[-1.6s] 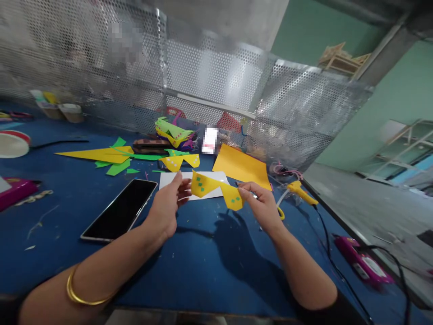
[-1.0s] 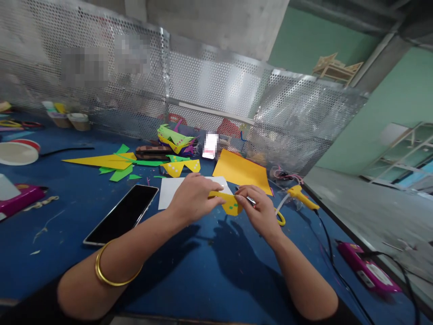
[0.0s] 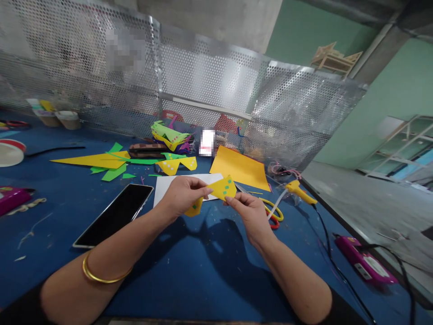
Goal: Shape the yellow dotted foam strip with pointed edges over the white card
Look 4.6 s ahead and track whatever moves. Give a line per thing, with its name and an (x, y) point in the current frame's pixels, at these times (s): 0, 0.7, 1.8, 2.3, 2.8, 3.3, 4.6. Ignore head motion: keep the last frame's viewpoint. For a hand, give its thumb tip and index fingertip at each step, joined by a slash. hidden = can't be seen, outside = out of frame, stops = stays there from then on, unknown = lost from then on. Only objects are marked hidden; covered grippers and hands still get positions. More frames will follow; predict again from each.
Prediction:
yellow foam strip with green dots: (213, 190) (214, 189) (223, 191) (222, 195) (220, 201) (226, 178) (221, 177)
left hand: (216, 190)/(210, 197) (206, 175)/(203, 174) (214, 192)/(210, 197) (213, 193)/(210, 197) (212, 197)/(208, 202) (197, 163)/(198, 163) (210, 179)/(203, 180)
right hand: (225, 197)/(228, 205) (232, 193)/(230, 199) (236, 189)/(239, 187) (238, 189)/(239, 181) (230, 196)/(231, 201) (248, 183)/(248, 190) (232, 191)/(229, 189)

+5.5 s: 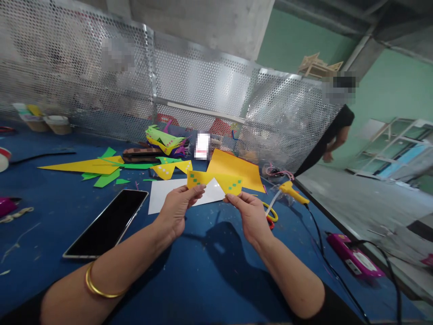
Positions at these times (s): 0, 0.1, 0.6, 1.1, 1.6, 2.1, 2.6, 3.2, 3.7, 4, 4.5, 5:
yellow foam strip with green dots: (215, 180) (216, 178) (201, 187) (201, 187) (197, 186) (194, 185) (201, 190) (218, 179) stops
left hand: (209, 185)/(203, 185) (212, 187)/(206, 186) (218, 196)/(213, 198) (218, 197)/(211, 198) (215, 196)/(210, 196) (213, 195)/(208, 194) (217, 201)/(214, 200) (209, 187)/(203, 190) stops
right hand: (227, 194)/(227, 197) (228, 194)/(227, 197) (215, 203)/(214, 204) (222, 198)/(222, 201) (225, 196)/(223, 205) (213, 215)/(209, 201) (213, 204)/(215, 208) (232, 190)/(235, 199) (231, 191)/(233, 197) (234, 189)/(235, 193) stops

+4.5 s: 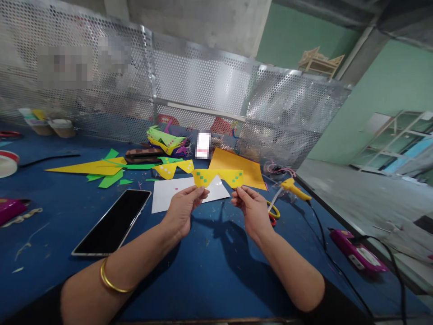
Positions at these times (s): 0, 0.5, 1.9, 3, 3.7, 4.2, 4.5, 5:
yellow foam strip with green dots: (219, 176) (218, 176) (217, 179) (221, 185) stops
left hand: (209, 186)/(206, 188) (208, 186)/(205, 188) (209, 184)/(204, 188) (209, 186)/(204, 187) (202, 182)/(200, 184) (202, 182)/(197, 184) (210, 183)/(205, 185) (212, 189)/(207, 189)
right hand: (235, 187)/(236, 189) (235, 187)/(235, 189) (234, 188)/(237, 194) (238, 185)/(239, 188) (250, 179)/(240, 186) (239, 185)/(239, 190) (239, 187)/(241, 194) (233, 192)/(238, 195)

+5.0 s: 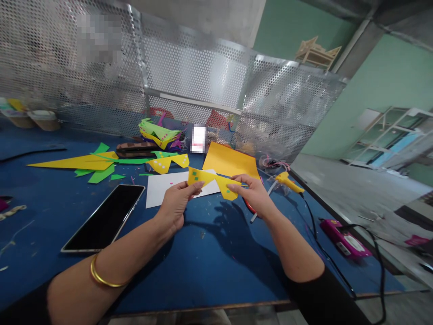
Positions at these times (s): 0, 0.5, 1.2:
right hand: (228, 186)/(232, 188) (229, 187)/(235, 192) (232, 182)/(234, 174)

